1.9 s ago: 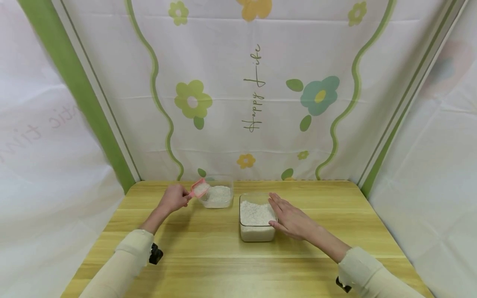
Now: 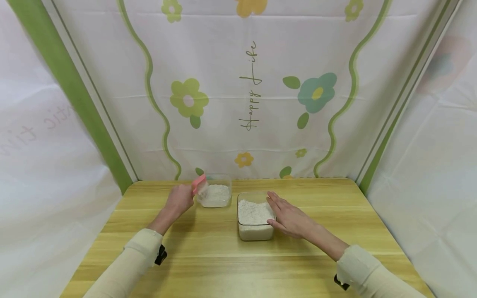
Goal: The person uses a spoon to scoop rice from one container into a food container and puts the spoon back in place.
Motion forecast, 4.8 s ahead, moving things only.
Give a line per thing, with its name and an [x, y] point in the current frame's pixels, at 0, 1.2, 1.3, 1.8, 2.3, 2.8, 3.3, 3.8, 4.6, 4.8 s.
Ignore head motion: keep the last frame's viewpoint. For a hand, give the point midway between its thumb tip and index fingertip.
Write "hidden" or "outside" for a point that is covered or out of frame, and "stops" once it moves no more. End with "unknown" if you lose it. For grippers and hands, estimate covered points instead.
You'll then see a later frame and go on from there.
pink plastic scoop: [199, 185] [211, 183] [215, 185] [235, 196] [247, 198] [252, 209] [256, 210] [254, 210] [247, 213] [247, 214]
left hand: [187, 200] [200, 197] [204, 197] [216, 199] [232, 200] [245, 205] [252, 211] [247, 206] [234, 217] [231, 219]

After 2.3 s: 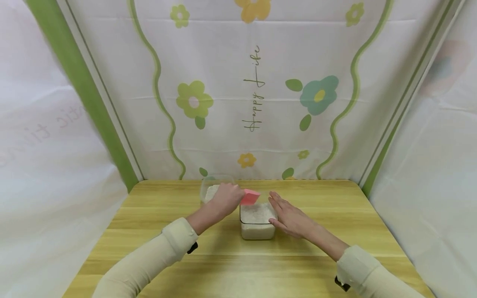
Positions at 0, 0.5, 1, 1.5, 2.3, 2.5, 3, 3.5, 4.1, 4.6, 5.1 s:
pink plastic scoop: [250, 197] [254, 208] [258, 209] [256, 209] [249, 212] [249, 213] [249, 214] [250, 207] [246, 202] [235, 197] [217, 190]
left hand: [235, 198] [247, 204] [254, 210] [249, 205] [236, 215] [234, 217] [235, 220] [233, 216] [229, 213] [221, 207] [206, 203]

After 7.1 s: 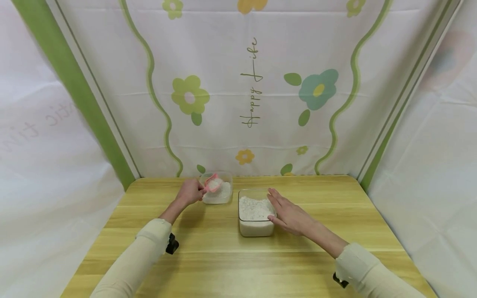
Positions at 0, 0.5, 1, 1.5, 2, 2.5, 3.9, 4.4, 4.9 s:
pink plastic scoop: [212, 185] [212, 187] [212, 188] [213, 187] [213, 186] [213, 184] [249, 188] [250, 197] [251, 207]
left hand: [203, 197] [203, 198] [200, 199] [201, 197] [198, 196] [196, 192] [240, 191] [247, 204] [248, 201]

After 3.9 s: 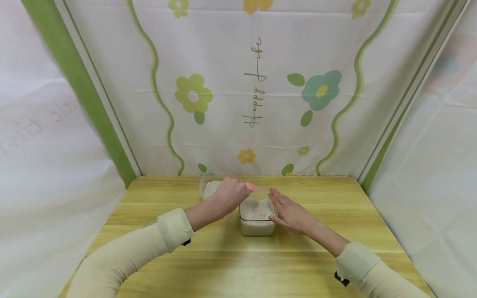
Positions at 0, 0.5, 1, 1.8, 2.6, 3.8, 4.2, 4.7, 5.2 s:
pink plastic scoop: [251, 187] [252, 197] [252, 206] [253, 205] [249, 208] [248, 200] [246, 197] [235, 193] [224, 189]
left hand: [242, 190] [249, 203] [250, 200] [247, 198] [234, 209] [230, 208] [229, 207] [219, 204] [208, 200]

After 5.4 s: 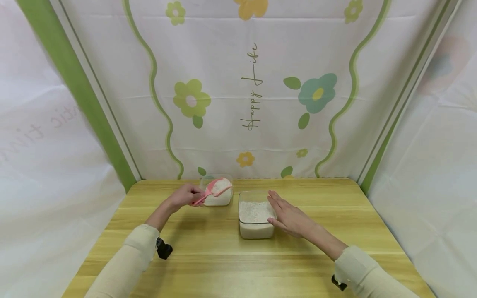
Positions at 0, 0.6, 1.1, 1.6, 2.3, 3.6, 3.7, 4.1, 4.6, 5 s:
pink plastic scoop: [217, 189] [207, 186] [208, 185] [209, 184] [209, 185] [213, 190] [213, 190] [214, 190] [213, 188] [214, 183]
left hand: [202, 200] [196, 197] [198, 196] [200, 195] [200, 195] [201, 195] [201, 194] [202, 194] [198, 191] [201, 189]

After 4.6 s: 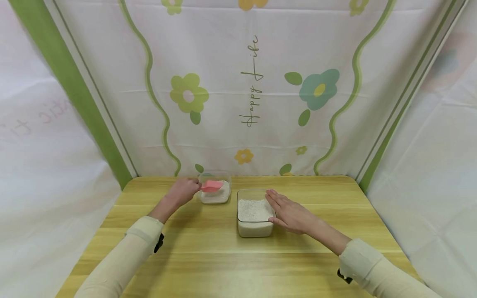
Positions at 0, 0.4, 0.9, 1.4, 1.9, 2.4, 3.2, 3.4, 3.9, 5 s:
pink plastic scoop: [211, 186] [212, 181] [232, 190] [248, 197] [254, 209] [256, 209] [251, 211] stops
left hand: [196, 190] [198, 188] [215, 195] [233, 199] [245, 202] [253, 203] [239, 210] [238, 212] [238, 213] [232, 215]

